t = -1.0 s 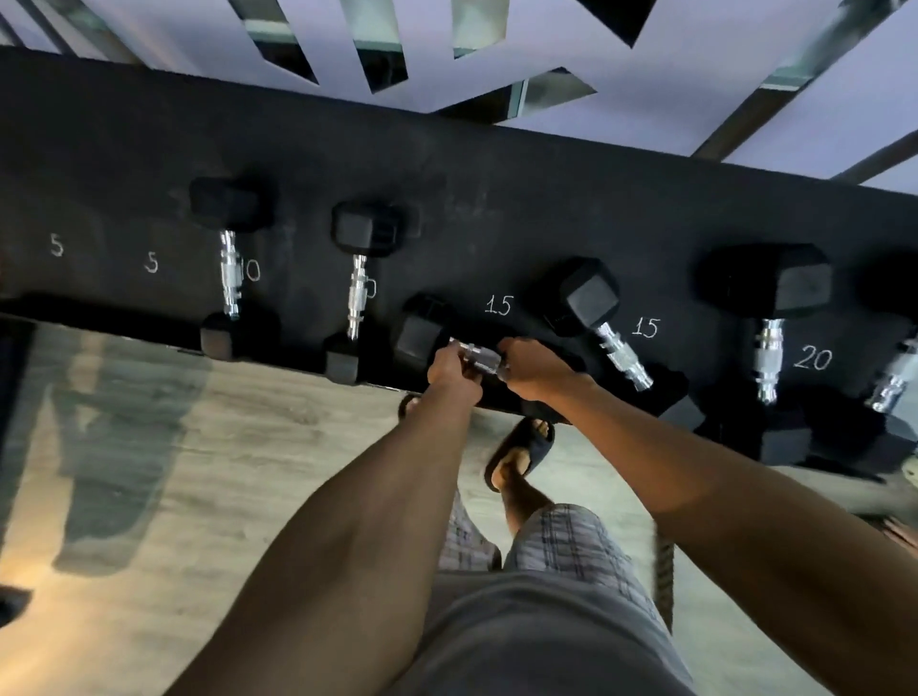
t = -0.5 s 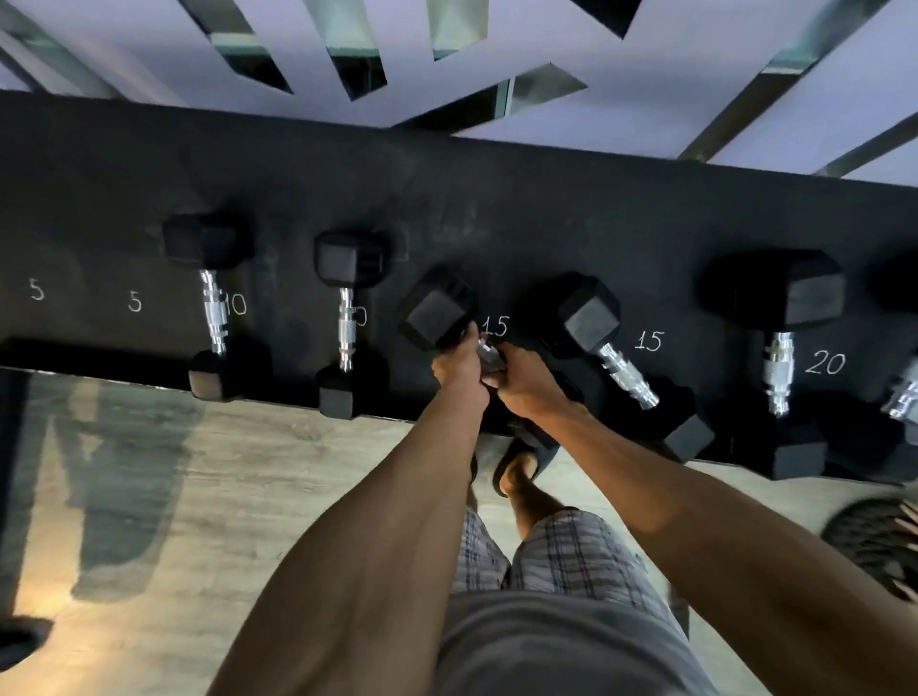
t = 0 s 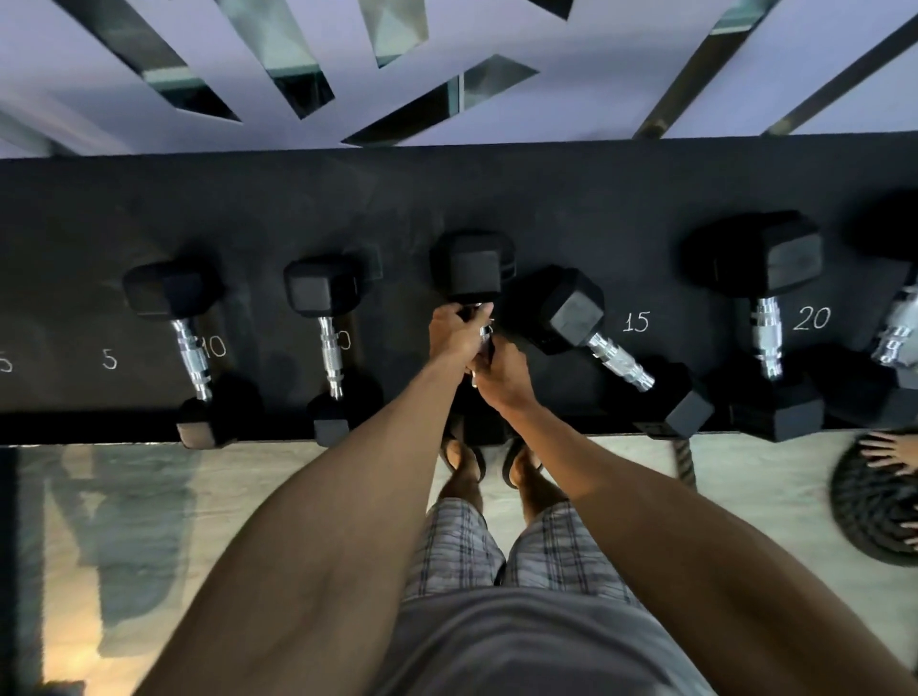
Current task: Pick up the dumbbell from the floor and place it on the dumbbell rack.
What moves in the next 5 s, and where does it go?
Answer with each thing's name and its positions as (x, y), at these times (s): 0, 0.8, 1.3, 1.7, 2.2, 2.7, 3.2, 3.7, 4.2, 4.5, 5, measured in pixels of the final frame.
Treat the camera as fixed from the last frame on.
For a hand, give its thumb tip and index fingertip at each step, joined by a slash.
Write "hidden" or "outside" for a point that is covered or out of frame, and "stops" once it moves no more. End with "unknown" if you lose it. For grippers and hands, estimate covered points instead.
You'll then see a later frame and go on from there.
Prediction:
medium black hex dumbbell: (618, 360) (614, 358) (611, 357) (638, 304) (636, 332) stops
left hand: (488, 303)/(462, 307) (544, 357)/(553, 347) (583, 360)/(586, 345) (634, 279)/(651, 268) (612, 302)/(618, 303) (478, 324)/(471, 341) (487, 304)/(484, 313) (495, 304)/(489, 313) (502, 353)/(480, 350) (539, 340)/(501, 329) (664, 306)/(642, 320)
right hand: (471, 353)/(476, 348) (604, 368)/(614, 356) (609, 371)/(616, 357) (621, 319)/(631, 318) (624, 348)/(636, 345) (503, 376)/(508, 366) (470, 362)/(480, 356) (479, 363)/(488, 356) (592, 343)/(594, 354) (634, 348)/(658, 341) (631, 350)/(640, 335)

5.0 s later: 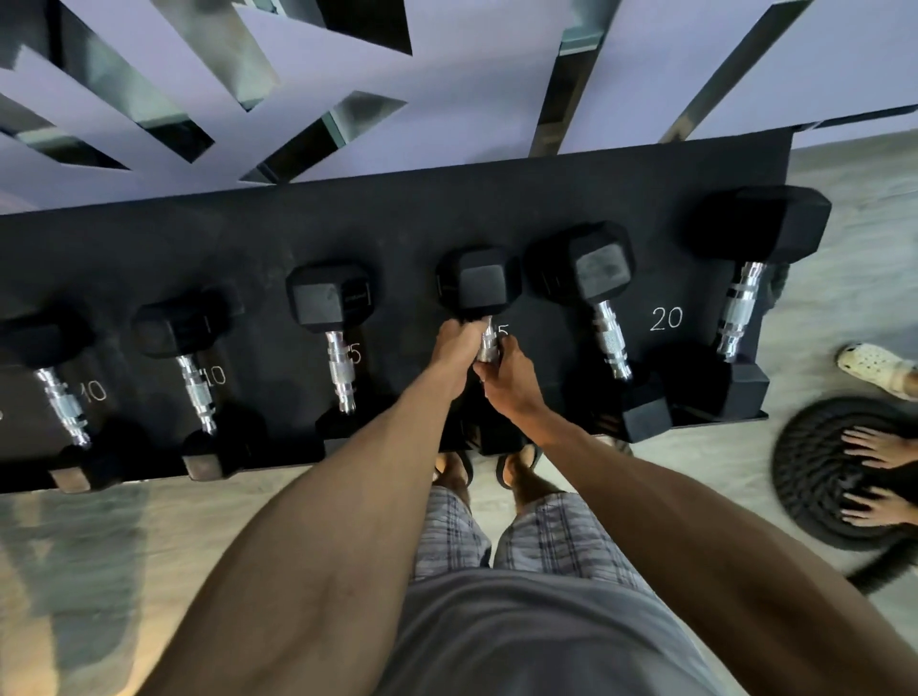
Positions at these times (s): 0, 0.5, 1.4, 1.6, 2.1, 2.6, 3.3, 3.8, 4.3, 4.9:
large black hex dumbbell: (611, 339) (611, 339) (614, 337) (607, 338) (614, 316) (621, 335) stops
large black hex dumbbell: (739, 309) (739, 309) (739, 309) (739, 309) (739, 309) (739, 309) (736, 324) (717, 324) (720, 320) (733, 324)
left hand: (496, 320)/(493, 333) (503, 319)/(495, 323) (622, 304)/(593, 321) (621, 304)/(598, 311) (633, 280)/(614, 288) (641, 299)/(621, 313) (726, 314)/(732, 326) (759, 290)/(733, 294) (775, 288)/(728, 293) (775, 289)/(737, 302)
right hand: (481, 364)/(493, 348) (491, 362)/(506, 352) (608, 357)/(629, 337) (599, 355)/(612, 341) (600, 332)/(606, 324) (606, 350)/(613, 342) (743, 345)/(760, 337) (700, 346)/(703, 337) (709, 339)/(711, 327) (724, 345)/(727, 338)

